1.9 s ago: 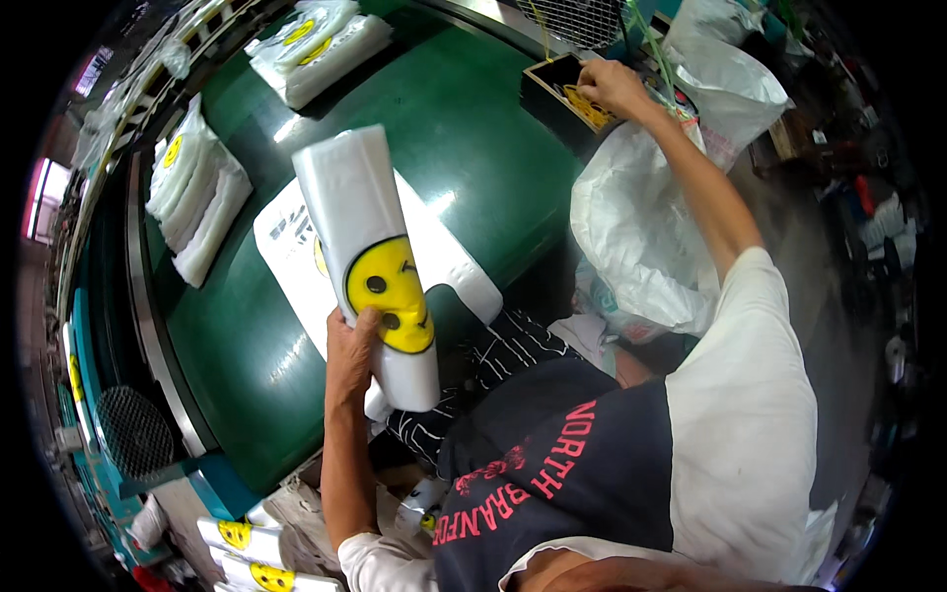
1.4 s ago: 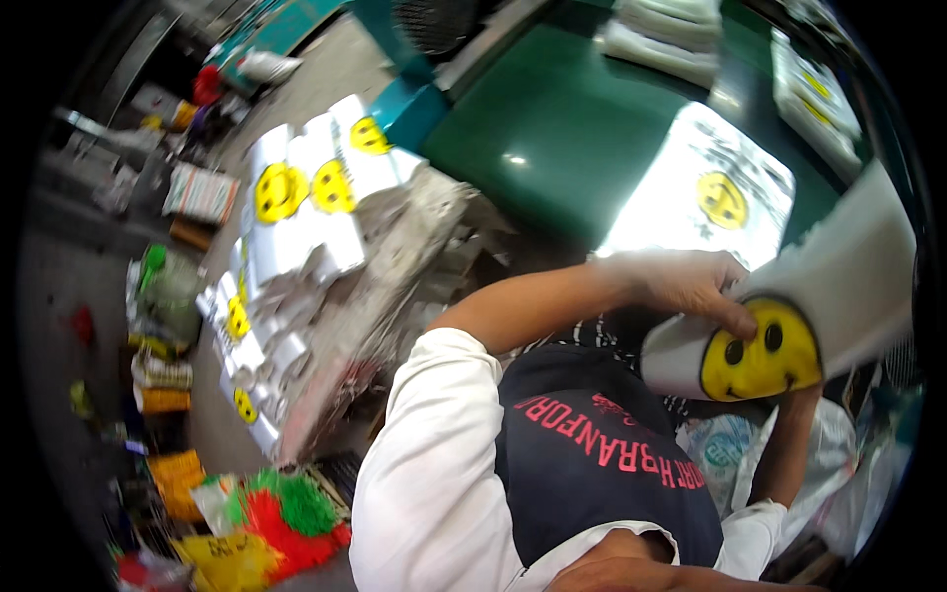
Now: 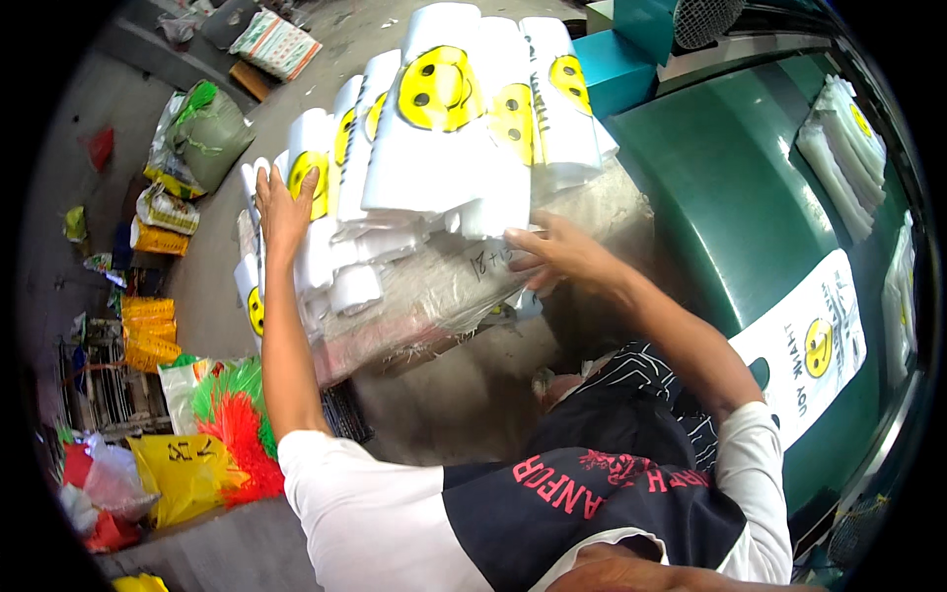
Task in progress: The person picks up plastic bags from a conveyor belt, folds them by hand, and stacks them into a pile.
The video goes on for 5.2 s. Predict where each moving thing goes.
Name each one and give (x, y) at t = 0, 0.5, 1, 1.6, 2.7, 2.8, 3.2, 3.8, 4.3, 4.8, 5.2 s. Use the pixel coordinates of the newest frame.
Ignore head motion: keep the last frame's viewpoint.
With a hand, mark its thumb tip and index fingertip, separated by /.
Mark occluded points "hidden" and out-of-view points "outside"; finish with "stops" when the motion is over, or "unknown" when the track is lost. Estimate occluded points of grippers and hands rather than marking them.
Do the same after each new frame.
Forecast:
folded smiley bag bundle: (426, 111) (468, 58) (459, 44) (455, 60) stops
white smiley bag bundle: (806, 348) (806, 348) (806, 348) (806, 338) (832, 318) (832, 313) (814, 355) (808, 357) (818, 366) (841, 397) (856, 414)
left hand: (315, 180)/(277, 173) (539, 138)/(504, 78) (483, 61)/(462, 38) (707, 300)/(753, 314) (786, 345)/(800, 337) (800, 351)/(827, 344) (763, 392)/(791, 378) (749, 358)/(780, 343) (796, 347)/(803, 315) (823, 359)/(800, 359) (829, 394)/(820, 400)
right hand: (509, 232)/(511, 224) (553, 133)/(555, 152) (690, 267)/(675, 260) (753, 449)/(793, 419) (799, 376)/(802, 377) (812, 356)/(804, 369) (839, 356)/(837, 353) (766, 414)/(788, 391) (850, 471)/(849, 474) (832, 507)/(832, 508) (836, 452)/(842, 447)

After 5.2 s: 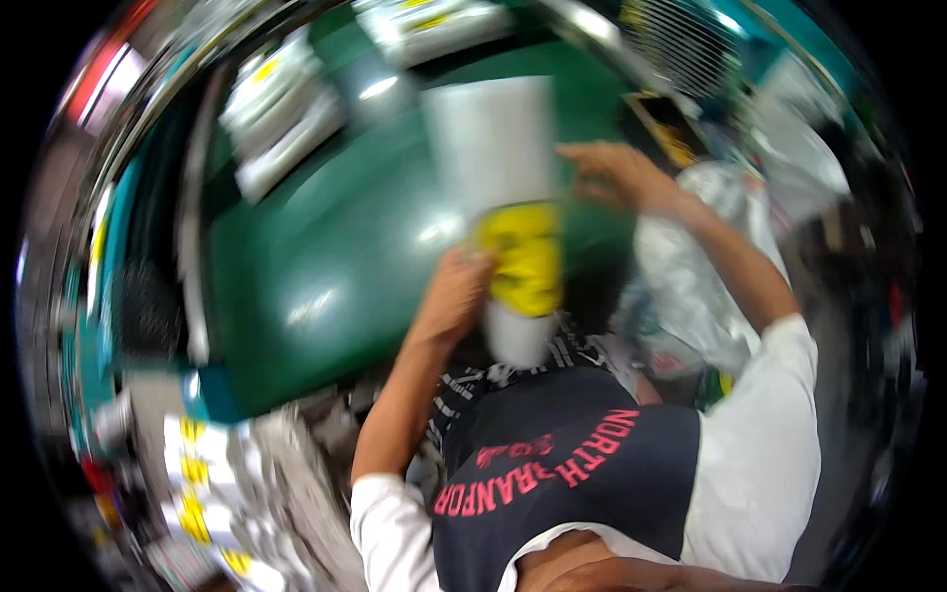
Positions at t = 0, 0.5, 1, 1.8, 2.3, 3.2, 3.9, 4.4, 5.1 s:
white smiley bag bundle: (511, 222) (430, 372) (249, 563) hidden hidden hidden (242, 546) stops
loose bunch of thank-you bags: hidden hidden hidden (434, 52) (434, 52) (430, 260) (391, 217) (395, 226) (402, 218)
stack of thank-you smiley bags: (422, 12) (422, 12) (422, 12) (438, 13) (445, 29) (451, 83) stops
left hand: (497, 244)/(514, 243) (397, 406)/(378, 400) (233, 567)/(234, 571) (323, 283)/(310, 267) (325, 285)/(311, 269) (358, 227)/(364, 228) (314, 279)/(318, 250) (341, 283)/(342, 280) (363, 244)/(336, 228)
right hand: (607, 182)/(602, 170) (539, 284)/(445, 293) (387, 260)/(358, 233) (454, 58)/(452, 56) (461, 56)/(453, 50) (476, 175)/(506, 138) (502, 197)/(469, 199) (467, 198)/(462, 167) (440, 166)/(443, 142)

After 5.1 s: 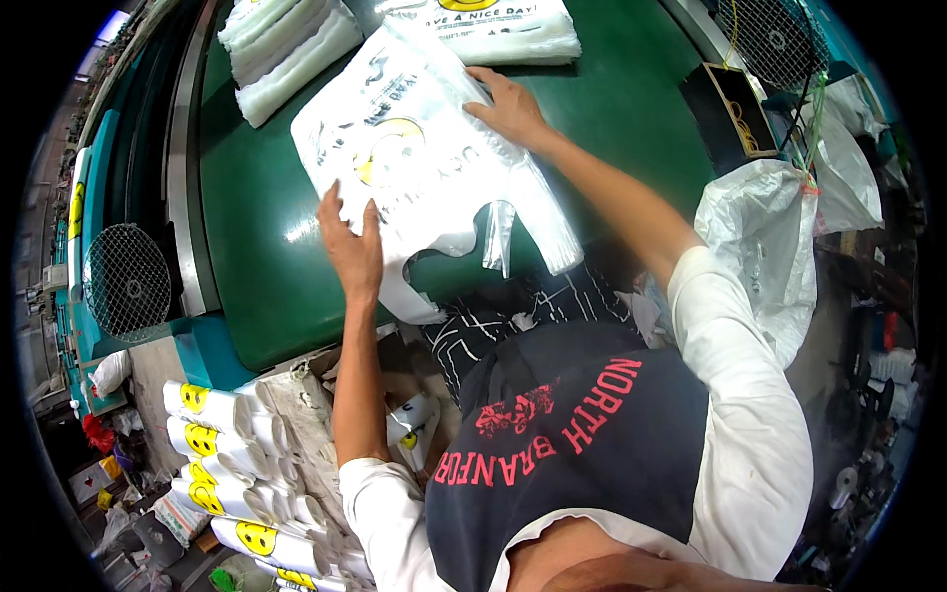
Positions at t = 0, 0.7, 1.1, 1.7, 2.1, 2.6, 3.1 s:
loose bunch of thank-you bags: (414, 163) (423, 182) (623, 47) (690, 269) hidden hidden hidden
stack of thank-you smiley bags: (481, 22) (481, 22) (481, 22) (481, 22) (481, 22) (481, 22) outside
white woven sack: (758, 252) (758, 252) (758, 252) (724, 302) (755, 346) (771, 315) (771, 315)
left hand: (373, 204)/(339, 186) (399, 177)/(378, 162) (680, 202)/(678, 138) (681, 283)/(685, 271) (691, 397)/(698, 398) (577, 189)/(576, 133) (482, 19)/outside
right hand: (468, 107)/(472, 78) (409, 163)/(439, 91) (719, 124)/(714, 83) (683, 317)/(697, 294) (672, 319)/(682, 315) (670, 330)/(680, 327) (683, 339)/(693, 338)

